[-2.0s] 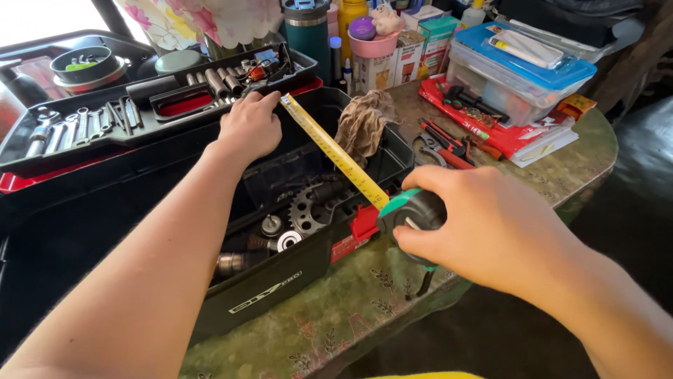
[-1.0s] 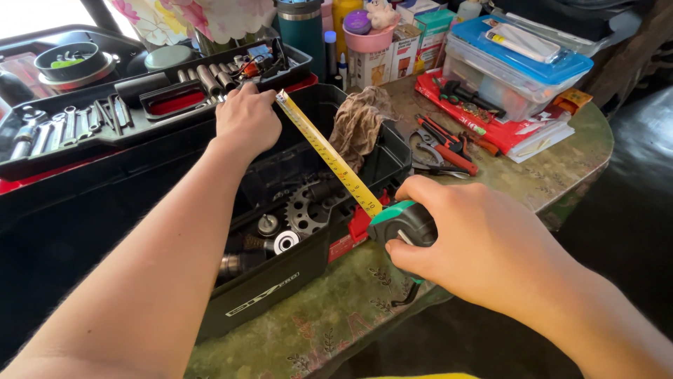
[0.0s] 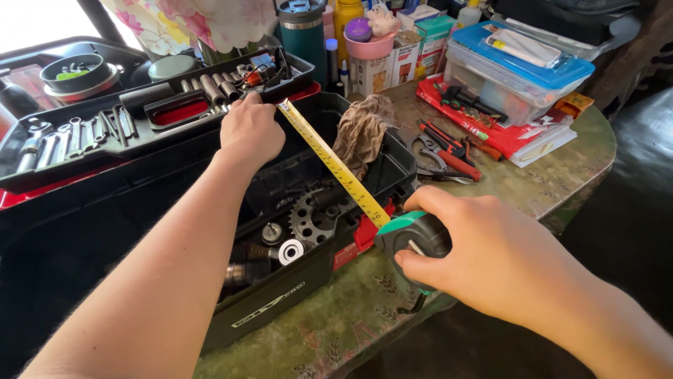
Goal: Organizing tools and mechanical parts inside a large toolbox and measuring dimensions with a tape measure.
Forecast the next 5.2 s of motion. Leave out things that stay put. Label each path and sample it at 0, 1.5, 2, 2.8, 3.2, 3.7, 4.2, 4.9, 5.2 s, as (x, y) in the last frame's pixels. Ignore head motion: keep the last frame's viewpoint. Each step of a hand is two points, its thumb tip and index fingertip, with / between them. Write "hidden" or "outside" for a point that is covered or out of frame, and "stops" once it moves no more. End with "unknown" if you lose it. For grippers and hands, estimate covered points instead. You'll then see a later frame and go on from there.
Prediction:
green and black tape measure: (414, 243) (463, 208) (461, 211) (455, 214) (443, 209) (384, 161) (216, 149) (184, 227) (185, 236)
left hand: (269, 124)/(273, 119) (269, 126)/(272, 117) (270, 126)/(273, 116) (273, 124)/(275, 110) (274, 127)/(274, 113) (275, 113)/(272, 113) (188, 111)/(232, 135) (176, 191)/(190, 205) (171, 215)/(204, 220)
right hand: (404, 259)/(413, 220) (462, 223)/(460, 180) (459, 227)/(455, 188) (453, 230)/(450, 192) (433, 222)/(440, 187) (367, 168)/(389, 121) (200, 153)/(223, 117) (209, 120)/(214, 143) (211, 126)/(220, 150)

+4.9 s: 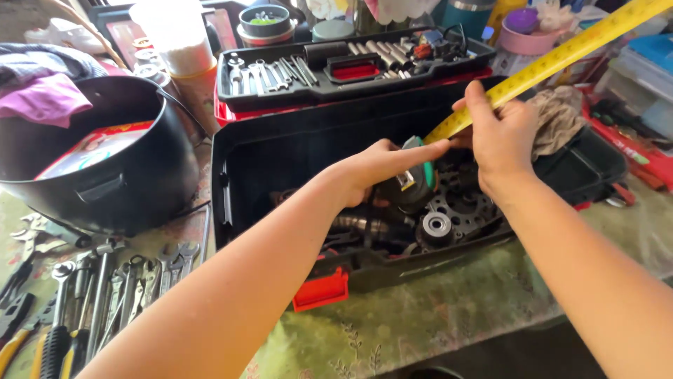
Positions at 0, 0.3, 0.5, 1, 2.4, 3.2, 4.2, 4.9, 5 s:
green and black tape measure: (410, 179) (405, 187) (401, 177) (404, 158) (414, 151) (411, 152) (660, 30) (665, 166) (656, 168)
left hand: (440, 143)/(413, 161) (426, 164)/(416, 178) (419, 153)/(402, 161) (421, 149)/(395, 160) (421, 133)/(418, 143) (413, 126)/(413, 145) (406, 164)/(385, 175) (554, 164)/(526, 172) (541, 161)/(519, 170)
right hand: (474, 87)/(461, 109) (477, 93)/(464, 117) (470, 95)/(459, 120) (469, 98)/(452, 128) (434, 120)/(435, 146) (440, 115)/(425, 130) outside/(637, 27) outside/(651, 145) outside/(634, 151)

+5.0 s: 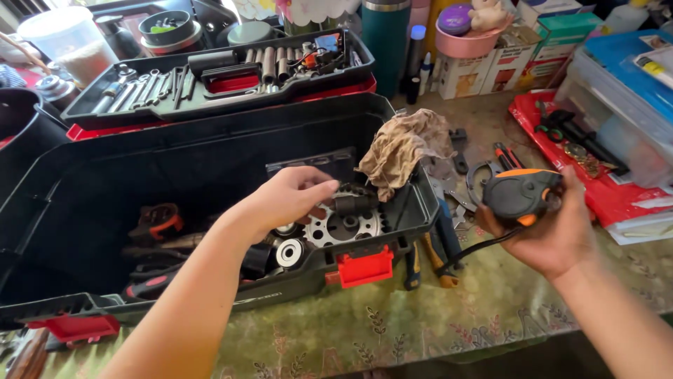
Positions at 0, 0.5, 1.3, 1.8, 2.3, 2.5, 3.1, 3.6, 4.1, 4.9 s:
green and black tape measure: (520, 196) (525, 107) (363, 122) (267, 153) (338, 83) (428, 81) (493, 214) (381, 302) (361, 300) (361, 300)
orange tape measure: (158, 222) (158, 222) (158, 222) hidden hidden hidden hidden hidden hidden (145, 212)
left hand: (337, 187)/(338, 193) (317, 208)/(307, 205) (260, 206)/(259, 201) (126, 219)/(130, 219) (133, 246)/(135, 239) (133, 234)/(135, 230) (202, 206)/(202, 198) (233, 224)/(233, 220) (198, 235)/(199, 222) (167, 207)/(150, 208)
right hand: (572, 167)/(504, 173) (612, 50)/(503, 92) (381, 76)/(333, 99) (229, 135)/(231, 137) (328, 92)/(287, 112) (435, 90)/(404, 84) (466, 234)/(477, 200) (370, 339)/(390, 279) (432, 311)/(430, 278) (186, 224)/(204, 219)

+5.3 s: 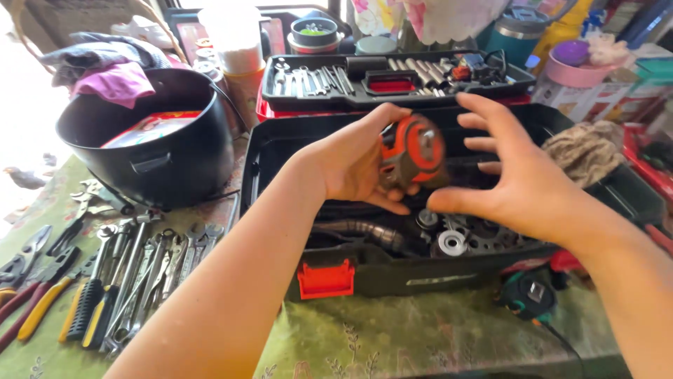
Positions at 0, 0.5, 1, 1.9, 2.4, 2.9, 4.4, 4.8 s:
orange tape measure: (413, 154) (533, 219) (610, 359) outside outside (505, 339) outside outside
dirty beige rag: (585, 152) (585, 152) (585, 152) (585, 152) (579, 171) outside outside outside
left hand: (406, 112)/(433, 161) (521, 159)/(560, 220) (518, 208)/(486, 207) (384, 236)/(349, 237) (544, 368)/(547, 361) outside/(489, 319) outside outside
right hand: (438, 203)/(466, 99) (522, 272)/(534, 161) outside/(575, 313) (631, 297)/(642, 324) (592, 182)/(611, 164) outside outside outside

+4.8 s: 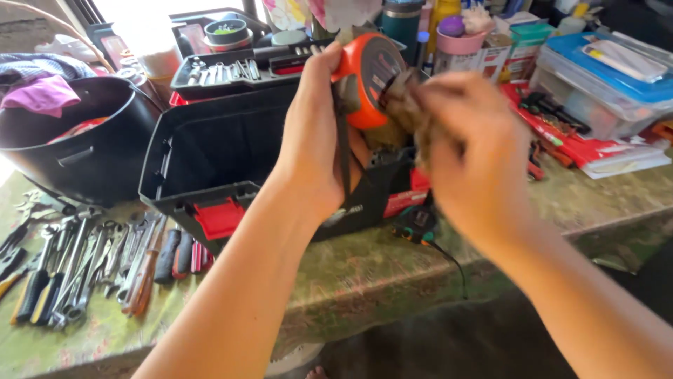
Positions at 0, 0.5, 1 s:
orange tape measure: (368, 81) (281, 50) (224, 59)
dirty beige rag: (413, 114) (276, 13) (211, 46)
left hand: (334, 47)/(368, 81) outside/(304, 10) (183, 4)/(227, 26)
right hand: (448, 128)/(422, 98) (305, 12)/outside (212, 20)/(200, 6)

